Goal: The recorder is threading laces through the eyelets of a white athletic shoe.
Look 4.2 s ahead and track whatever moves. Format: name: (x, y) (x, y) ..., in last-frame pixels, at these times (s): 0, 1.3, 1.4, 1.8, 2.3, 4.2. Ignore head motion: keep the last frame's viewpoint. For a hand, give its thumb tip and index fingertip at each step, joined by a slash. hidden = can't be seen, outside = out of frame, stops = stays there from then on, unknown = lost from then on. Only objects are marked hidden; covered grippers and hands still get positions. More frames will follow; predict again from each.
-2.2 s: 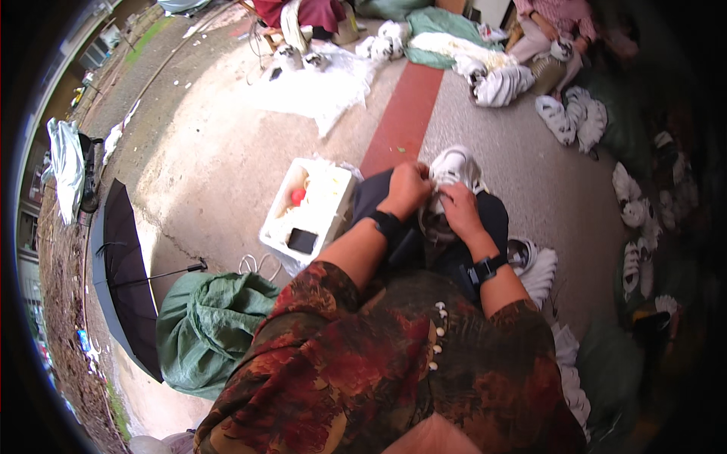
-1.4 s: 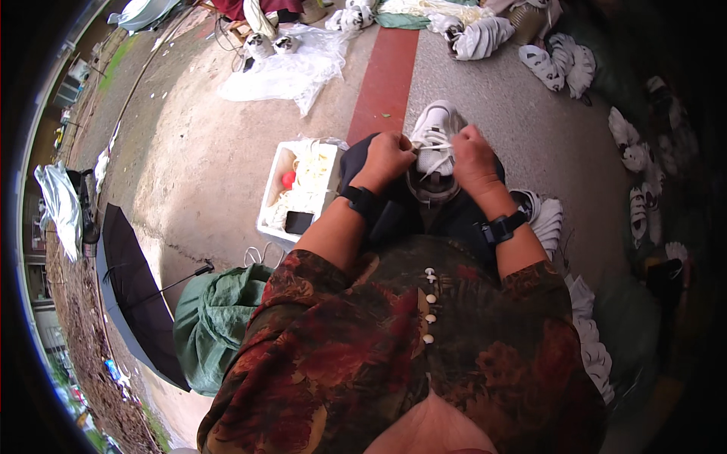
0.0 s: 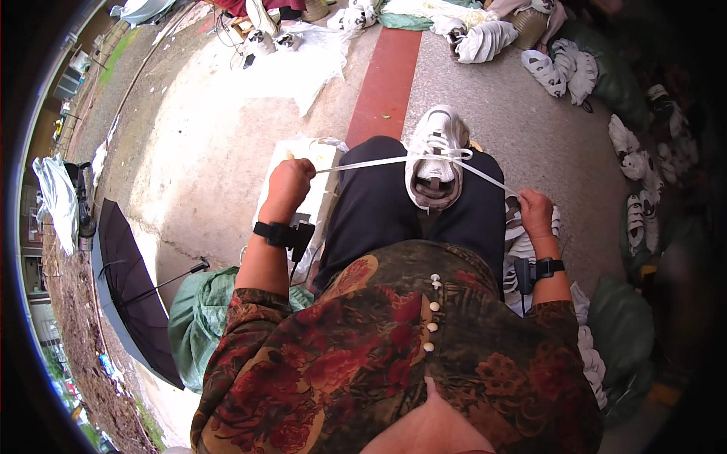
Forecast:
white athletic shoe upper: (436, 159) (445, 145) (434, 145) (440, 145) (440, 150) (436, 153)
left hand: (310, 174)/(310, 174) (450, 175)/(451, 179) (444, 177)/(444, 182) (451, 177)/(450, 178) (455, 177)/(454, 176) (410, 158)/(411, 155)
right hand: (521, 197)/(523, 197) (467, 162)/(473, 167) (458, 164)/(465, 170) (460, 180)/(464, 179) (464, 178)/(468, 181) (427, 174)/(424, 171)

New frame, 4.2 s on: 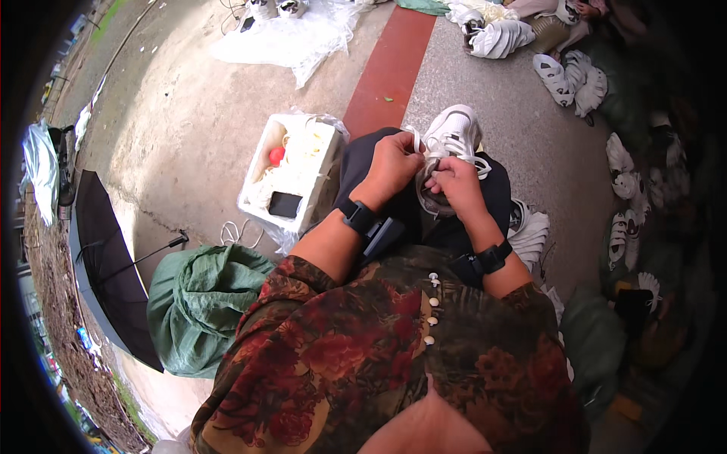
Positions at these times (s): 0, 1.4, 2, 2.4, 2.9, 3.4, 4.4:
white athletic shoe upper: (449, 153) (453, 156) (453, 157) (462, 157) (556, 171) (449, 146) hidden
stack of white athletic shoe uppers: hidden hidden hidden hidden (452, 149) (410, 109) (449, 139)
flat white shoelace: (449, 152) (455, 160) (476, 165) (487, 163) (470, 154) (457, 147) hidden
left hand: (420, 155)/(422, 152) (429, 159)/(422, 133) (409, 133)/(409, 125) (408, 139)/(409, 135) (422, 177)/(423, 157) (396, 155)/(388, 138) (432, 156)/(435, 139)
right hand: (436, 173)/(433, 170) (455, 212)/(461, 207) (451, 204)/(459, 195) (450, 202)/(462, 197) (535, 187)/(545, 194) (432, 195)/(431, 187) (430, 167)/(450, 145)

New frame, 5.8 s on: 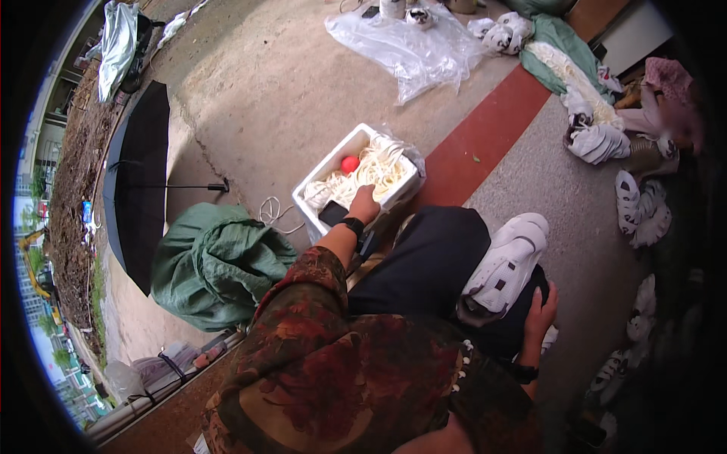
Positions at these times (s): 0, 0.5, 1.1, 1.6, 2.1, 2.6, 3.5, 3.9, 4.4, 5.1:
flat white shoelace: hidden hidden hidden (349, 176) (253, 301) outside (480, 284) (461, 267) (489, 305) (499, 255)
left hand: (375, 204)/(374, 188) (383, 189)/(388, 178) (375, 185)/(373, 177) (318, 178)/(322, 163) unknown
right hand: (538, 291)/(550, 283) (536, 301)/(547, 292) (537, 298)/(549, 290) (534, 292)/(550, 283) (526, 294)/(539, 279) (532, 326)/(547, 296) (481, 302)/(476, 301) (505, 311)/(503, 312) (498, 311)/(498, 314) (505, 263)/(516, 266)

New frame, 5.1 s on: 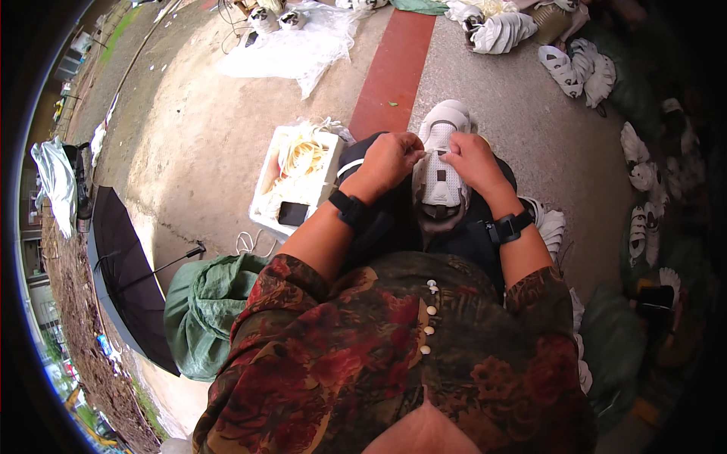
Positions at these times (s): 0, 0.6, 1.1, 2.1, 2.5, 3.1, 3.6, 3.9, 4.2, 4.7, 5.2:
flat white shoelace: (433, 152) (430, 147) (434, 148) (442, 147) (448, 149) (441, 147) (440, 148) (440, 145) (430, 144) (422, 146) (418, 147)
left hand: (420, 154)/(416, 152) (422, 151)/(418, 149) (423, 148)/(422, 148) (433, 149)/(430, 146) (425, 145)/(420, 140) (362, 142)/(360, 139) (241, 173)/(242, 172) (208, 200)/(209, 201) (217, 223)/(216, 226) (253, 247)/(252, 252) (322, 185)/(326, 167)
right hand: (443, 157)/(456, 153) (439, 151)/(447, 147) (441, 150)/(448, 146) (447, 152)/(451, 147) (481, 149)/(481, 149) (497, 152)/(495, 150) (649, 274)/(651, 275) (592, 234)/(592, 240) (474, 166)/(474, 170) (463, 145)/(469, 145) (454, 145)/(455, 144)

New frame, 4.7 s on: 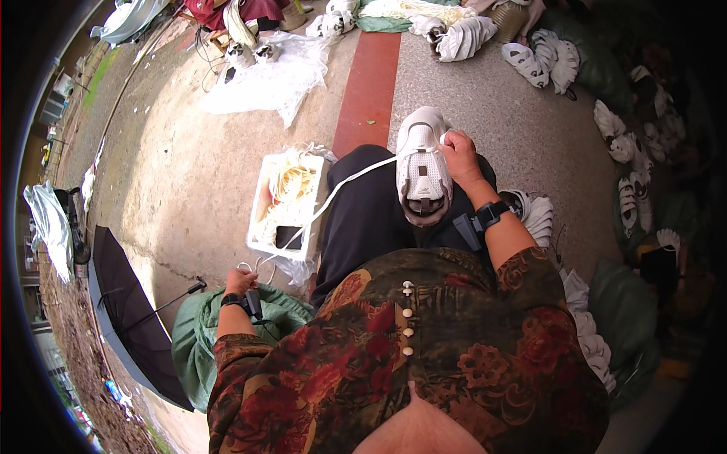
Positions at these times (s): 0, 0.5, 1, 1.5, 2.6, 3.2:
flat white shoelace: (403, 154) (400, 154) (388, 154) (393, 150) (400, 152) (409, 161)
left hand: (255, 274)/(254, 278) (315, 201)/(317, 185) (426, 172)/(429, 167) (432, 166)/(425, 164) (381, 153)/(380, 154) (402, 147)/(400, 145)
right hand: (440, 146)/(446, 145) (433, 147)/(433, 146) (433, 164)/(436, 157) (440, 156)/(433, 150) (416, 160)/(417, 154) (416, 158)/(418, 155)

